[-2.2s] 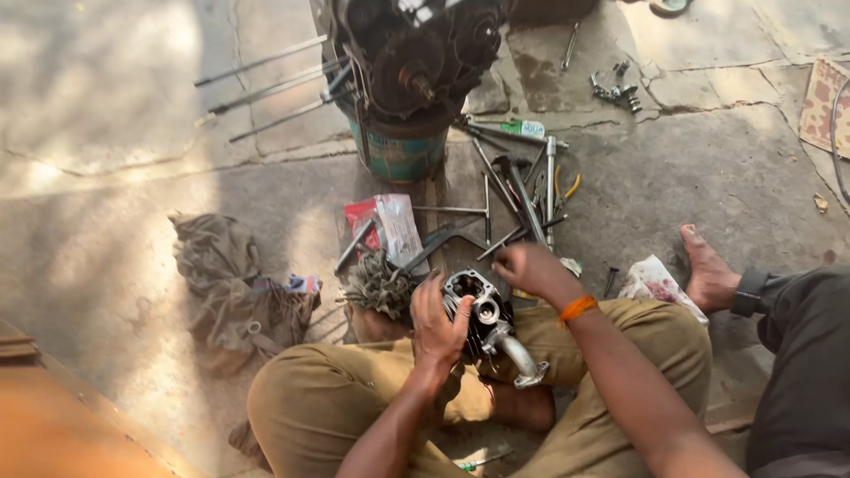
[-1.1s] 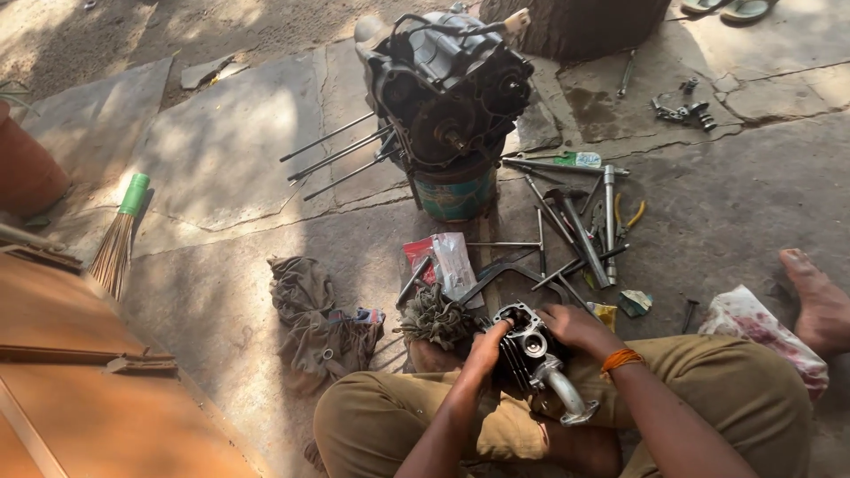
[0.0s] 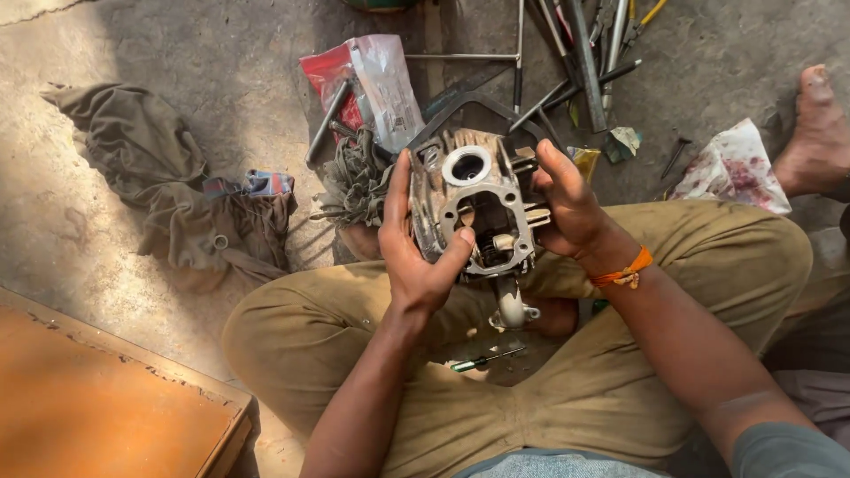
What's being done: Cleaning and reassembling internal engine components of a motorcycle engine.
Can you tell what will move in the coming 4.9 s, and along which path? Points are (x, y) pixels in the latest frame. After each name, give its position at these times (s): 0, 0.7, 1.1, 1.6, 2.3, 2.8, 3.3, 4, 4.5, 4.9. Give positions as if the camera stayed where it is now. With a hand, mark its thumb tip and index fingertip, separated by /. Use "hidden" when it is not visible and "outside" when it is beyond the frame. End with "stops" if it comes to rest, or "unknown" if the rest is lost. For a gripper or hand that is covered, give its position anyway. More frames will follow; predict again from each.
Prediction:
metal cylinder head with intake pipe: (475, 206) (416, 185) (423, 211) (451, 218) (439, 210) (463, 227) (449, 220) (468, 243) (463, 258) (464, 258)
left hand: (458, 230)/(401, 149) (384, 195)/(401, 168) (344, 217)/(379, 194) (372, 208)/(419, 158) (353, 199)/(381, 182) (395, 199)/(435, 166) (405, 214)/(419, 147) (496, 283)/(462, 185) (432, 195)/(414, 182) (400, 216)/(430, 193)
right hand: (540, 140)/(483, 164) (445, 263)/(441, 237) (545, 253)/(544, 257) (486, 232)/(493, 180) (494, 210)/(497, 189) (484, 185)/(519, 208) (469, 234)/(482, 189) (477, 224)/(465, 214) (490, 183)/(474, 182) (468, 207)/(448, 195)

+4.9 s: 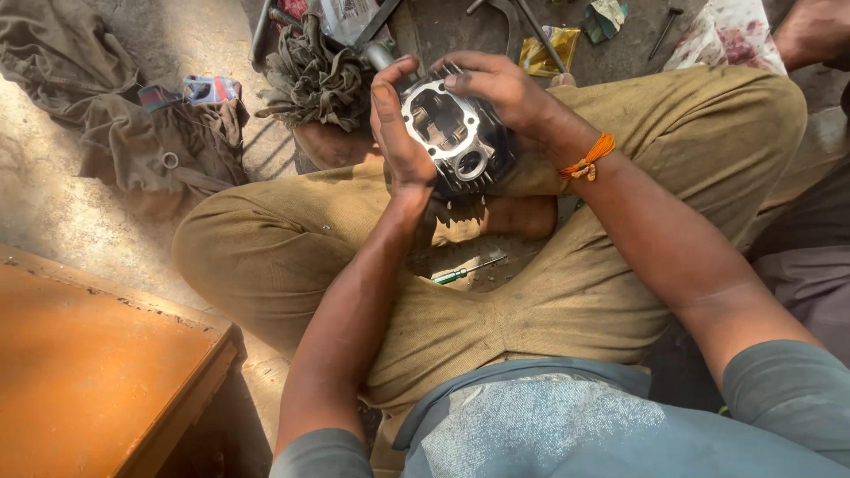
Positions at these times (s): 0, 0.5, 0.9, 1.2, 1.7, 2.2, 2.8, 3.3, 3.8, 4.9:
frayed beige rag: (315, 77) (315, 77) (319, 70) outside outside outside outside (167, 52) outside (337, 132)
left hand: (376, 92)/(411, 69) (350, 78)/(395, 68) (321, 86)/(290, 23) outside (606, 76)/outside outside outside (78, 50)/(123, 56) outside (342, 65)/(293, 56)
right hand: (454, 79)/(432, 71) (442, 77)/(433, 72) (481, 12)/(472, 6) (482, 25)/(475, 17) outside outside (244, 34)/(208, 17) (308, 157)/(322, 150) (293, 91)/(271, 58) (607, 244)/(598, 229)

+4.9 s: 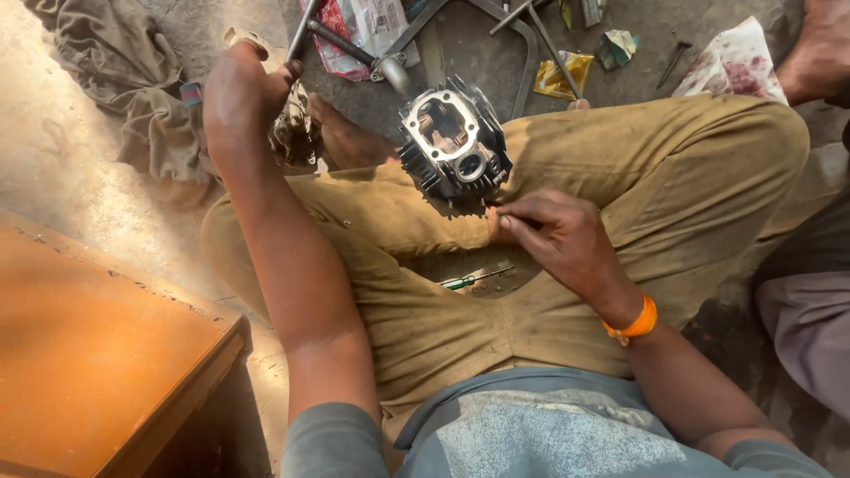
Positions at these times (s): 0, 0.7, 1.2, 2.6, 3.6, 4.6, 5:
frayed beige rag: (290, 122) (244, 69) stops
small yellow plastic packet: (562, 74) (562, 74) (562, 74) (562, 74) (562, 74) (554, 85) (569, 41)
left hand: (300, 68)/(260, 59) (319, 69)/(288, 58) (351, 58)/(330, 59) (347, 70)/(318, 64) unknown
right hand: (507, 224)/(500, 212) (477, 193)/(479, 180) (482, 203)/(465, 174) (473, 203)/(469, 172) outside (574, 77)/(590, 56) (604, 47)/(607, 23)

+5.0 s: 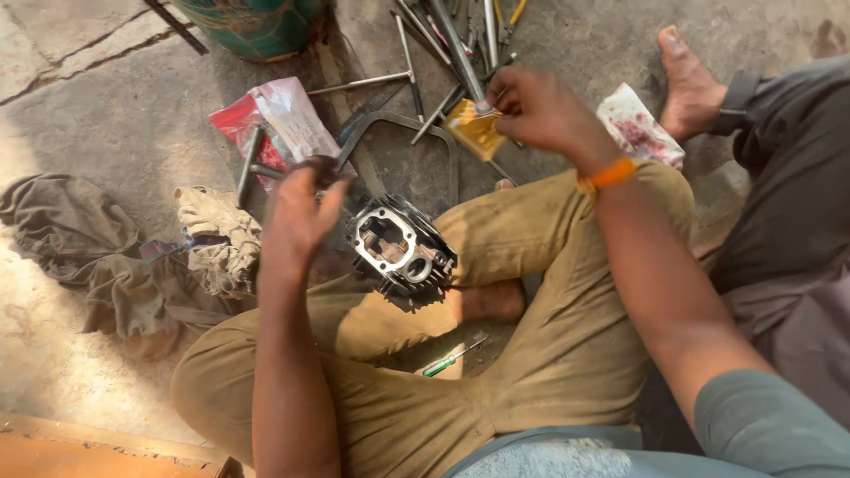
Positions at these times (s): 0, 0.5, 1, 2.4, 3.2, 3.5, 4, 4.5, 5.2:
metal cylinder head with intake pipe: (398, 248) (398, 248) (398, 248) (398, 248) (398, 248) (398, 248) (398, 248) (362, 219) (389, 217)
small yellow plastic packet: (477, 129) (417, 198) (399, 198) (377, 175) (352, 166) (334, 174) (302, 186) (269, 198) (269, 198)
left hand: (343, 180)/(337, 166) (406, 203)/(400, 180) (391, 196)/(379, 188) (390, 182)/(372, 164) (358, 167)/(345, 147) (249, 178)/(262, 183) (265, 188)/(211, 157) (327, 233)/(310, 217) (398, 189)/(389, 213)
right hand: (503, 129)/(498, 112) (446, 180)/(420, 180) (427, 180)/(419, 174) (408, 190)/(405, 176) (398, 165)/(398, 156) (397, 151)/(390, 138) (405, 125)/(393, 118) (400, 151)/(403, 143) (406, 238)/(406, 225)

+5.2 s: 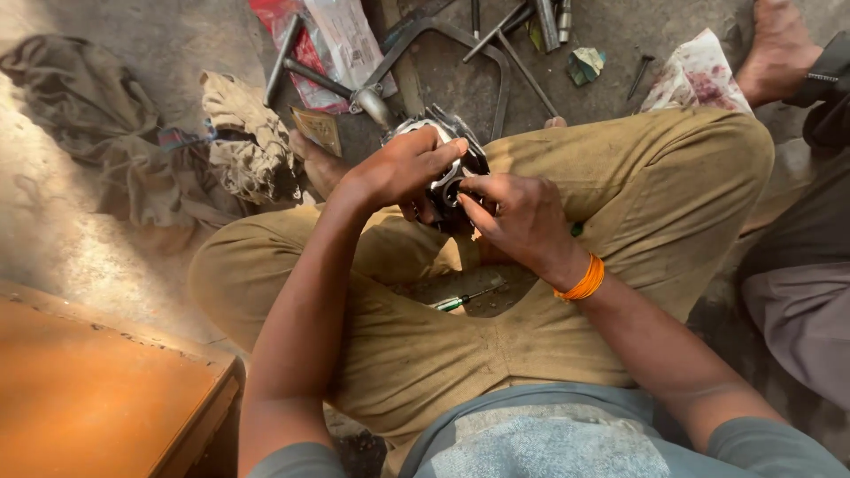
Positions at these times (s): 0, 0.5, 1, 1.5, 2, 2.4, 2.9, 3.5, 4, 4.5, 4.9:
left hand: (465, 142)/(444, 167) (457, 139)/(446, 164) (456, 128)/(442, 152) (452, 129)/(433, 151) (452, 126)/(434, 147) (452, 136)/(432, 149) (455, 142)/(435, 155) (455, 150)/(435, 153) (434, 194)/(435, 155) stops
right hand: (464, 200)/(466, 186) (460, 205)/(457, 190) (464, 217)/(459, 185) (459, 220)/(455, 187) (462, 221)/(459, 191) (461, 224)/(459, 183) (462, 224)/(459, 184) (461, 215)/(458, 186) (468, 209)/(458, 190) (472, 213)/(461, 183) (453, 187)/(462, 119)

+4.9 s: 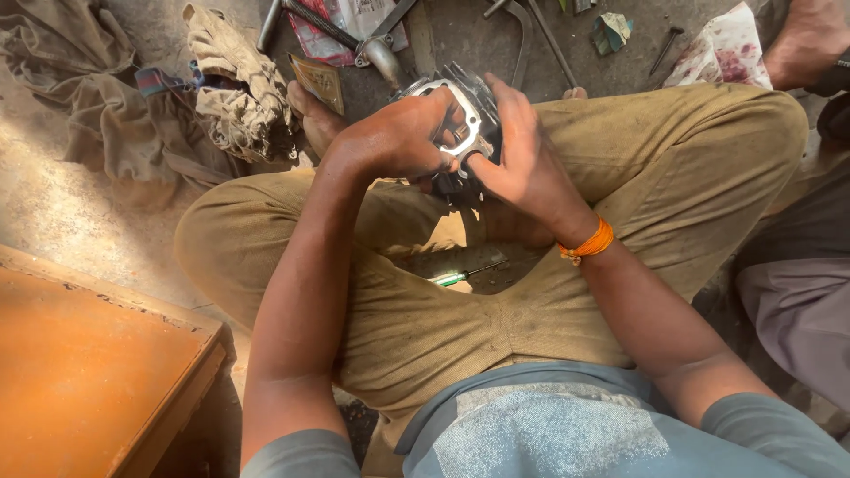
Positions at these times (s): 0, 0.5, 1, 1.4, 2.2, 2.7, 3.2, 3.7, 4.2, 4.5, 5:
metal cylinder head with intake pipe: (454, 130) (455, 124) (452, 123) (459, 130) (451, 112) (414, 124) (444, 125) (461, 150) (457, 150) stops
left hand: (450, 164)/(452, 121) (449, 161)/(452, 116) (447, 161)/(450, 115) (439, 167)/(444, 121) (428, 33)/(386, 48) (334, 23)/(297, 34) (354, 67)/(349, 50) (393, 119)/(382, 103) (377, 117)/(366, 100) (379, 119)/(369, 106) (377, 125)/(372, 115)
right hand: (473, 155)/(491, 78) (470, 150)/(482, 107) (468, 150)/(481, 103) (477, 156)/(490, 103) (461, 172)/(527, 89) (446, 190)/(499, 76) (482, 196)/(499, 82) (532, 183)/(528, 167) (518, 180)/(500, 161) (524, 183)/(498, 173) (522, 186)/(503, 184)

